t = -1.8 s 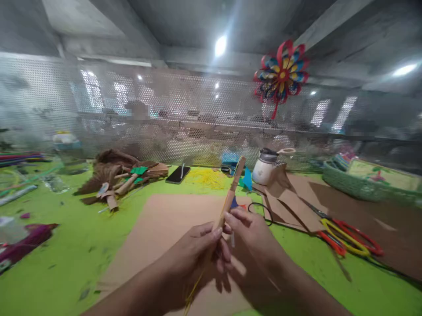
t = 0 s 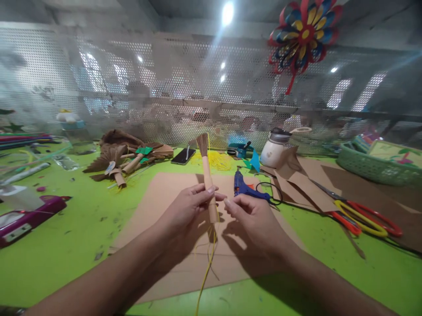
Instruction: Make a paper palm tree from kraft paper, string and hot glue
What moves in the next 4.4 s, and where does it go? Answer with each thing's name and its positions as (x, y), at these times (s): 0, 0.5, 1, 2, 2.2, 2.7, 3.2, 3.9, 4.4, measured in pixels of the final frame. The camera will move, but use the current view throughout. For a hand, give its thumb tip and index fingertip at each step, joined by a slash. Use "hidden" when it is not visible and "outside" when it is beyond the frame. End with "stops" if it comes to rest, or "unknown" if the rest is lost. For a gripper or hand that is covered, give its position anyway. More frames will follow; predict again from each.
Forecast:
kraft paper palm tree with yellow string: (208, 180) (209, 180) (209, 180) (193, 178) (193, 176) (190, 172) (184, 166) (189, 171) (194, 173)
left hand: (221, 191)/(221, 194) (218, 190)/(219, 190) (219, 189)/(217, 194) (212, 184)/(204, 188) (211, 183)/(206, 186) (211, 181)/(207, 184) (207, 177)/(204, 181) (208, 174)/(207, 180) (214, 178)/(212, 183)
right hand: (224, 202)/(226, 215) (216, 228)/(225, 237) (222, 245)/(225, 245) (217, 226)/(214, 224) (207, 227)/(205, 218) (209, 226)/(205, 219) (212, 221)/(209, 208) (210, 218)/(210, 203) (204, 222)/(208, 224)

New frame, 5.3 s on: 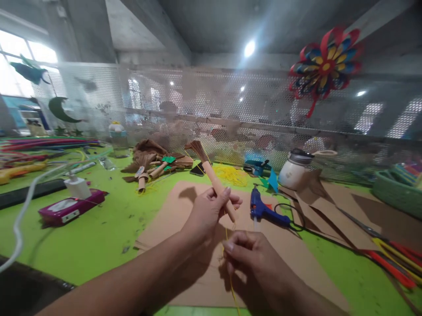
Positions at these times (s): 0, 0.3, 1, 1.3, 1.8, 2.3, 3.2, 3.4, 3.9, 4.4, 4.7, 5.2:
kraft paper palm tree with yellow string: (215, 181) (215, 180) (238, 201) (250, 209) (249, 203) (252, 200) (256, 198) (256, 199) (260, 199) (255, 198) (259, 202) (259, 203)
left hand: (232, 189)/(231, 196) (231, 191)/(230, 198) (251, 218)/(246, 221) (261, 246)/(257, 241) (246, 235)/(242, 235) (240, 228)/(236, 235) (240, 228)/(236, 235) (239, 229)/(235, 236) (239, 230)/(236, 238) (241, 230)/(237, 236) (241, 235)/(239, 241) (242, 236)/(241, 243)
right hand: (225, 244)/(230, 260) (224, 240)/(224, 263) (271, 193)/(265, 201) (263, 182)/(266, 184) (270, 166)/(274, 166) (280, 164)/(281, 173) (282, 169)/(281, 160) (287, 168)/(281, 157) (298, 161)/(293, 165) (284, 170)/(286, 152) (288, 163)/(286, 158) (290, 161)/(287, 161)

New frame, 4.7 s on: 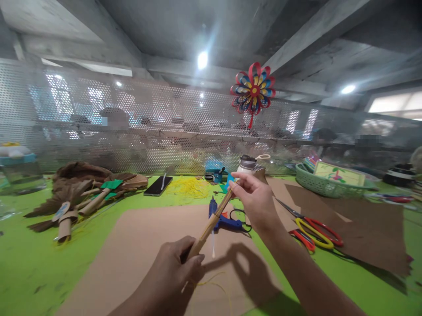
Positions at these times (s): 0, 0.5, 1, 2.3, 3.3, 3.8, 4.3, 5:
kraft paper palm tree with yellow string: (211, 224) (212, 225) (212, 228) (204, 223) (191, 215) (190, 215) (196, 223) (194, 218)
left hand: (199, 262)/(197, 271) (200, 263)/(199, 272) (205, 268)/(201, 272) (206, 244)/(205, 257) (195, 231)/(199, 245) (197, 231)/(193, 246) (191, 240)/(191, 234) (194, 233)/(192, 247)
right hand: (230, 183)/(230, 176) (232, 180)/(231, 179) (228, 184)/(230, 173) (224, 187)/(224, 202) (196, 219)/(196, 223) (205, 213)/(201, 211) (214, 200)/(218, 206) (206, 211)/(205, 217)

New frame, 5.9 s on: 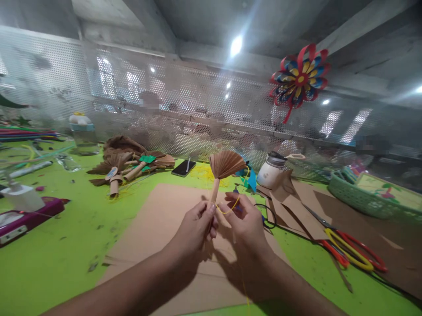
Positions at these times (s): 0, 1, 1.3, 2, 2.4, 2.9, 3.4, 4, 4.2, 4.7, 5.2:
kraft paper palm tree with yellow string: (214, 196) (222, 208) (225, 209) (207, 208) (201, 204) (203, 202) (206, 201) (213, 206) stops
blue hot glue gun: (237, 198) (237, 198) (237, 198) (237, 198) (236, 202) (242, 202) (257, 195) (252, 199) stops
left hand: (220, 206)/(217, 218) (228, 223)/(224, 222) (225, 214)/(231, 222) (211, 203)/(214, 207) (205, 199)/(208, 204) (205, 201)/(206, 206) (208, 203)/(209, 210) (216, 208)/(214, 211) (216, 209)/(214, 212) stops
right hand: (222, 203)/(225, 197) (227, 202)/(221, 203) (231, 200)/(224, 204) (233, 202)/(230, 210) (241, 207)/(243, 211) (251, 213)/(244, 205) (262, 212)/(256, 214) (260, 219)/(253, 229) (259, 219)/(253, 230) (256, 218)/(254, 231) (259, 218)/(256, 233)

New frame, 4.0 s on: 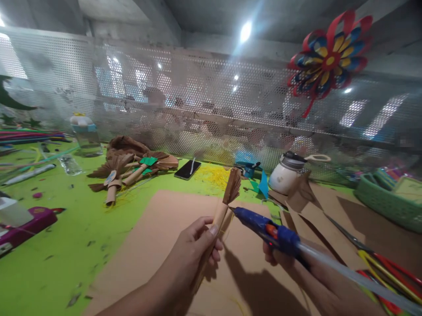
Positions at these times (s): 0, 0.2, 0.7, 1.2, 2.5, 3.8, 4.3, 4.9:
blue hot glue gun: (272, 233) (273, 234) (270, 233) (272, 233) (270, 233) (263, 243) (265, 240) (271, 233)
left hand: (221, 227)/(219, 227) (222, 229)/(220, 229) (224, 230)/(221, 233) (224, 232)/(222, 233) (224, 234)/(221, 237) (220, 226)/(220, 232) (221, 227)/(220, 233) (224, 230)/(222, 235)
right hand: (281, 253)/(270, 261) (279, 252)/(269, 262) (275, 250)/(270, 264) (278, 250)/(274, 265) (274, 251)/(275, 268) (271, 267)/(276, 282) (270, 259)/(280, 286) (273, 250)/(277, 271)

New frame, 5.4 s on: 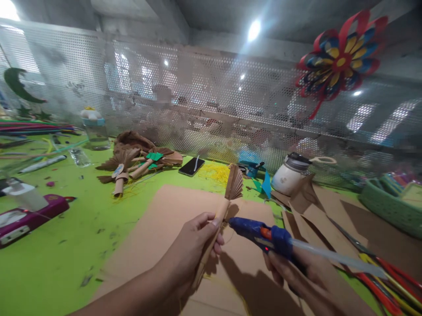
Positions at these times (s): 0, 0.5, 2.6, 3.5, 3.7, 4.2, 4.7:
kraft paper palm tree with yellow string: (218, 219) (218, 217) (250, 251) (248, 255) (246, 257) (245, 252) (244, 246)
blue hot glue gun: (266, 236) (281, 221) (257, 218) stops
left hand: (223, 220)/(223, 227) (222, 221)/(219, 230) (246, 255)/(250, 280) (244, 254)/(249, 285) (249, 252)/(251, 287) (252, 255)/(249, 276) (249, 252)/(246, 280)
right hand: (269, 256)/(272, 277) (282, 235)/(278, 253) (266, 240)/(251, 245) unknown

